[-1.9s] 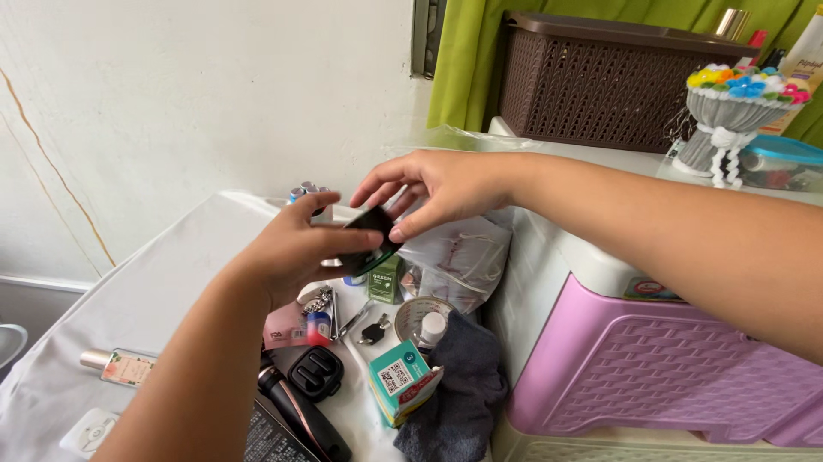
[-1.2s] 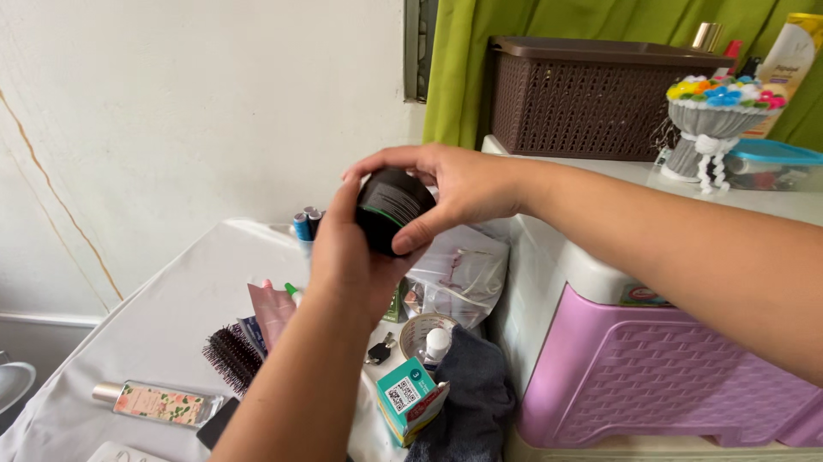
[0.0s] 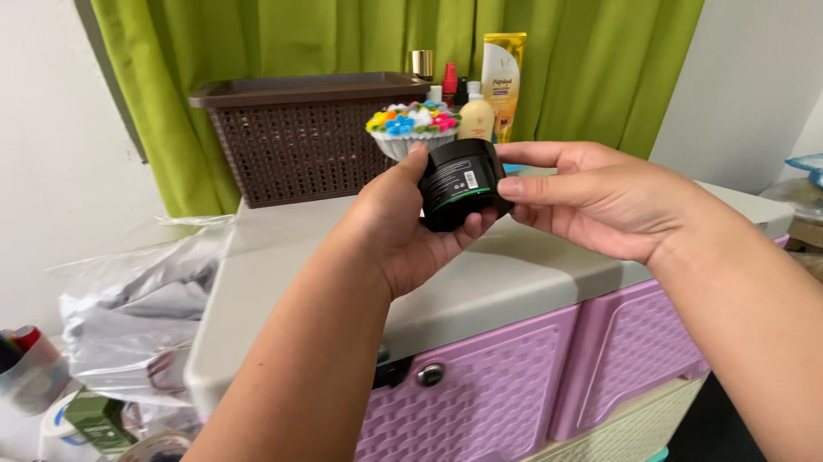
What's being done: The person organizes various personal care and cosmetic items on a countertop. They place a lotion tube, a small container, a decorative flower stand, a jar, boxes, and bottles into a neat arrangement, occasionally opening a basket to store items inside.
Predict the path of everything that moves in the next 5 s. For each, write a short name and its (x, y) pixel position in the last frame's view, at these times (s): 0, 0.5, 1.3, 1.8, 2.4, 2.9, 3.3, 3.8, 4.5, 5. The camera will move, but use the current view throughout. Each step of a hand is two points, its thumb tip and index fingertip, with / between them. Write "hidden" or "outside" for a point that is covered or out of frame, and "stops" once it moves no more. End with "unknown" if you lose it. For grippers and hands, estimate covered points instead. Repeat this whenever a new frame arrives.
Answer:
black round jar: (460, 184) (570, 162) (595, 120) (561, 131) (517, 140) (504, 138) stops
left hand: (414, 151)/(468, 170) (520, 138)/(529, 165) (608, 153)/(537, 105) (565, 152)/(514, 125) (542, 198)/(504, 196) (536, 215)/(495, 197) (540, 207)/(495, 193) (461, 125)/(440, 95) outside outside
right hand: (513, 184)/(481, 157) (568, 196)/(550, 149) (603, 104)/(559, 110) (568, 135)/(550, 114) (531, 144)/(514, 124) (513, 153)/(511, 125) (525, 147)/(519, 119) (448, 114)/(435, 84) outside outside

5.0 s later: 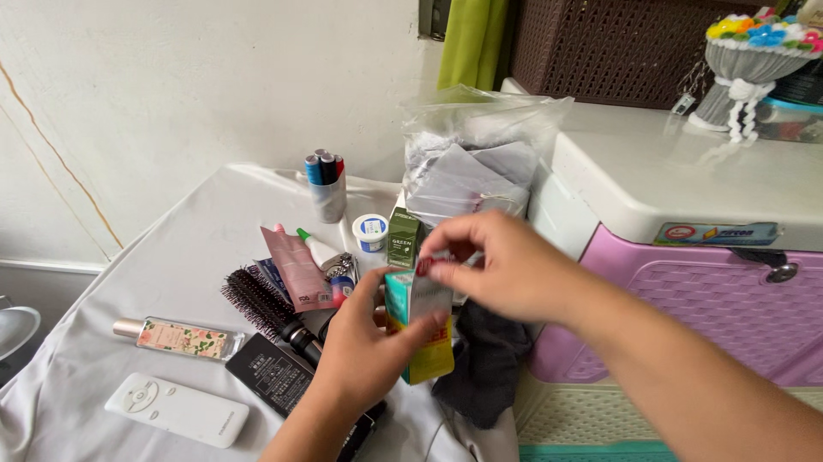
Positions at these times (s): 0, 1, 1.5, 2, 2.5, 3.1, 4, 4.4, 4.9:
teal and yellow Maxi-Peel box with sachet: (419, 326) (380, 263) (358, 257) (345, 262) (326, 224) outside outside outside outside
small clear bottle with blue label and white cap: hidden (434, 264) (362, 193) (353, 199) (342, 162) (641, 110) outside outside outside
green mask stick box: (404, 239) hidden hidden (387, 203) (407, 165) (793, 129) outside outside outside
left hand: (445, 319)/(411, 275) (402, 250)/(408, 257) (380, 251)/(399, 248) (365, 255)/(387, 249) (342, 218)/(376, 212) outside/(784, 32) outside outside outside
right hand: (434, 274)/(427, 269) (451, 241)/(444, 231) (414, 203)/(390, 200) (400, 251)/(377, 215) (423, 170)/(413, 126) (807, 113)/(782, 82) outside outside (789, 94)/(774, 73)

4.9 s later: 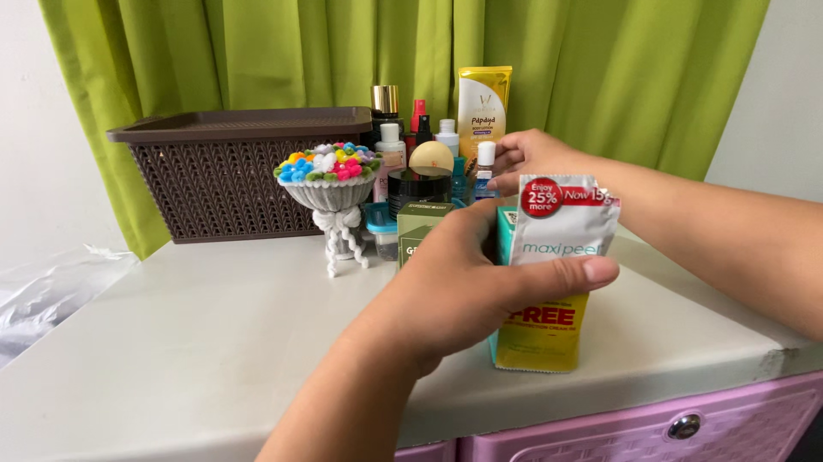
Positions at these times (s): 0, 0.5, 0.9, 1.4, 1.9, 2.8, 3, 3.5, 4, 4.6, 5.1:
teal and yellow Maxi-Peel box with sachet: (550, 275) (568, 252) (566, 248) (560, 212) (545, 176) (525, 155) stops
green mask stick box: (420, 236) (420, 236) (420, 236) (420, 236) (448, 246) (548, 249) (536, 239) (559, 201) (536, 185) (532, 184) (528, 174)
left hand: (597, 266)/(557, 240) (603, 272)/(555, 239) (602, 277)/(536, 245) (569, 311)/(515, 270) (471, 252)/(439, 197) (548, 284)/(524, 255) (547, 276)/(508, 274) (557, 290)/(534, 301) (581, 272)/(549, 256) (582, 248)/(555, 230) (598, 251)/(569, 228)
right hand: (491, 186)/(480, 164) (496, 182)/(488, 166) (532, 127)/(519, 135) (567, 217)/(526, 174) (546, 177)/(533, 148) (559, 189)/(567, 186) (554, 206)/(528, 202) (565, 200)/(541, 172) (538, 206)/(537, 189) (541, 212)/(542, 208) (542, 208)/(550, 203)

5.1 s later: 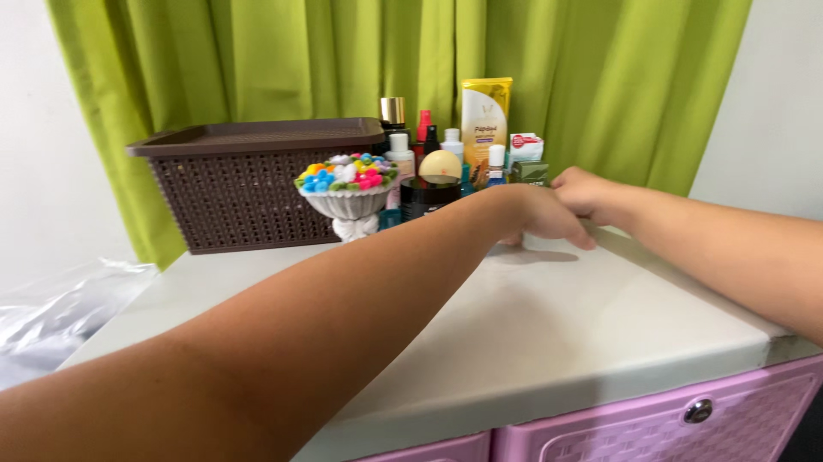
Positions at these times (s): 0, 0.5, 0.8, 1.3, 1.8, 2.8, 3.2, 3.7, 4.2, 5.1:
clear cup of thread spools: hidden outside outside outside outside outside outside (44, 321) (456, 259) (575, 188)
left hand: (592, 248)/(564, 227) (502, 298)/(467, 274) (479, 304)/(443, 283) (211, 252)/(231, 225) outside outside outside (152, 304)/(178, 249) (481, 257)/(449, 242) (573, 220)/(575, 224)
right hand: (537, 209)/(545, 205) (489, 219)/(486, 237) (472, 230)/(477, 246) (261, 246)/(267, 224) outside outside outside (174, 319)/(208, 262) (491, 263)/(504, 240) (562, 215)/(576, 209)

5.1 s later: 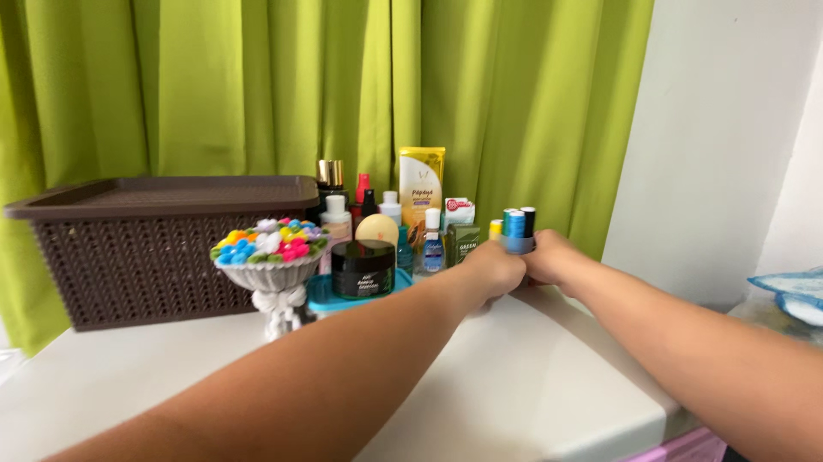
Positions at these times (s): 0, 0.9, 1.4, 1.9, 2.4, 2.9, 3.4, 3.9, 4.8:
clear cup of thread spools: (514, 239) (496, 223) (499, 216) stops
left hand: (514, 268)/(517, 272) (544, 279)/(534, 283) (526, 345)/(501, 312) (299, 446)/(297, 392) outside outside outside outside outside
right hand: (504, 262)/(517, 255) (507, 252)/(503, 252) (514, 278)/(515, 276) (334, 369)/(335, 351) outside unknown

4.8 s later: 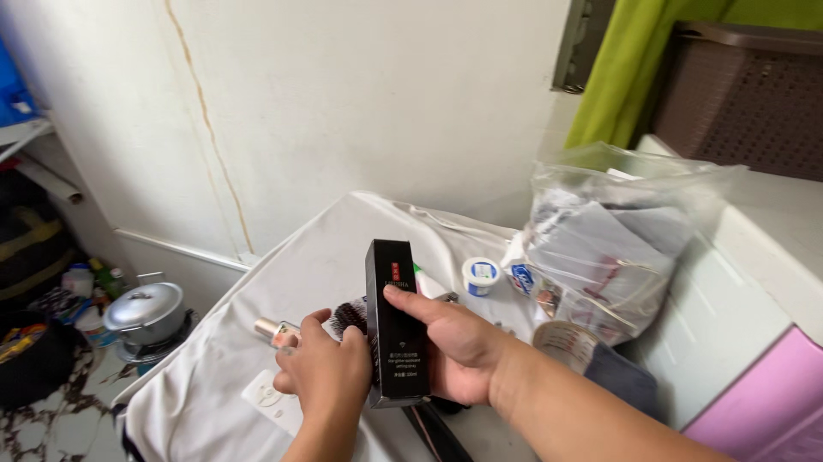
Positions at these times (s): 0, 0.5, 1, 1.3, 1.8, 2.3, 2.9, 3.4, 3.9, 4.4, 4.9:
tall black Lifusha box: (397, 322) (403, 324) (476, 293) (669, 228) outside outside outside outside outside outside outside
floral glass perfume bottle: (280, 335) (345, 290) (418, 239) (516, 213) outside outside outside outside stops
left hand: (349, 337)/(325, 318) (335, 330)/(281, 290) (424, 260)/(395, 183) (553, 188)/(504, 163) outside outside outside outside outside outside outside
right hand: (392, 291)/(371, 313) (409, 298)/(382, 317) (474, 267)/(438, 288) (608, 202)/(555, 224) outside outside outside outside outside outside outside

